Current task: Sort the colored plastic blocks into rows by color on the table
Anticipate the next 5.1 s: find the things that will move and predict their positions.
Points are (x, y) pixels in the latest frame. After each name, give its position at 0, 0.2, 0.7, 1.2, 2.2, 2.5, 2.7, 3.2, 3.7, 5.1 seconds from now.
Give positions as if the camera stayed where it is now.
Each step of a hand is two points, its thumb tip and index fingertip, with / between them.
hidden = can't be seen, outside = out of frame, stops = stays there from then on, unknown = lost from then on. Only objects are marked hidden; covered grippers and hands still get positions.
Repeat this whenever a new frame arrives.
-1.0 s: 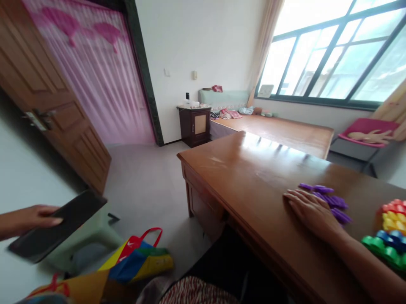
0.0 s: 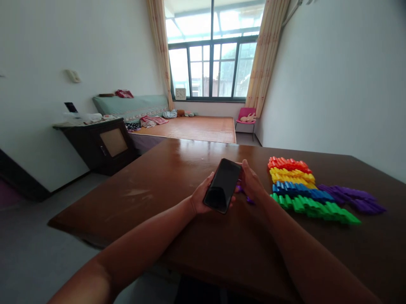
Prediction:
black smartphone: (223, 185) (218, 181) (226, 193) (224, 179) (219, 174) stops
left hand: (214, 173)/(235, 183) (209, 171)/(228, 179) (219, 177)/(239, 188) (214, 175)/(231, 181) (206, 171)/(225, 174) stops
right hand: (242, 163)/(232, 170) (239, 166)/(230, 171) (243, 161)/(228, 162) (235, 166)/(224, 169) (227, 173)/(221, 173) (227, 172)/(221, 173) (228, 173)/(220, 172) (227, 173)/(220, 171) (223, 179)/(219, 170) (221, 184)/(219, 172)

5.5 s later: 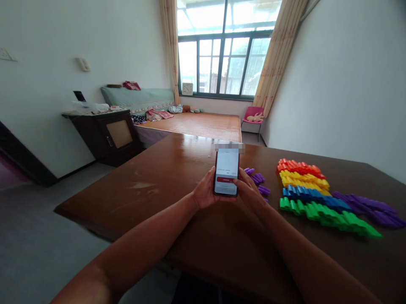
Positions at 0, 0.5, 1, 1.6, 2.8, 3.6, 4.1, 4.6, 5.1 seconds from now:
black smartphone: (227, 171) (227, 171) (227, 172) (227, 172) (227, 172) (227, 172) (227, 172) (232, 177) (234, 179)
left hand: (215, 166)/(234, 173) (215, 167)/(234, 172) (227, 183)/(231, 176) (228, 185)/(231, 177) (229, 184)/(232, 177) (229, 185)/(232, 177) (230, 186)/(232, 177) (234, 194)/(237, 183) (235, 196)/(239, 184)
right hand: (233, 180)/(230, 168) (234, 180)/(230, 167) (234, 180)/(229, 168) (235, 180)/(231, 168) (235, 181)/(230, 168) (234, 181)/(230, 166) (235, 181)/(230, 168) (243, 169)/(240, 162) (250, 165)/(244, 159)

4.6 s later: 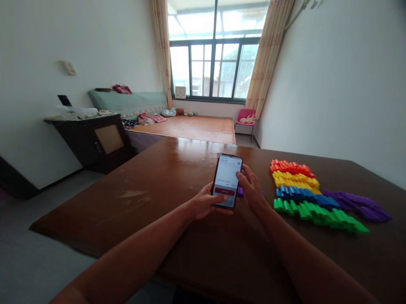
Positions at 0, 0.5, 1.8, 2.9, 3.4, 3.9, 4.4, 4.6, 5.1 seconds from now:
left hand: (229, 199)/(231, 186) (230, 201)/(233, 188) (226, 195)/(230, 181) (227, 198)/(231, 182) (225, 193)/(229, 181) stops
right hand: (237, 173)/(233, 165) (243, 169)/(237, 162) (234, 176)/(228, 168) (236, 175)/(230, 166) (234, 176)/(228, 169) (234, 177)/(227, 170) (233, 178)/(228, 170) (230, 180)/(227, 171) (234, 176)/(228, 169)

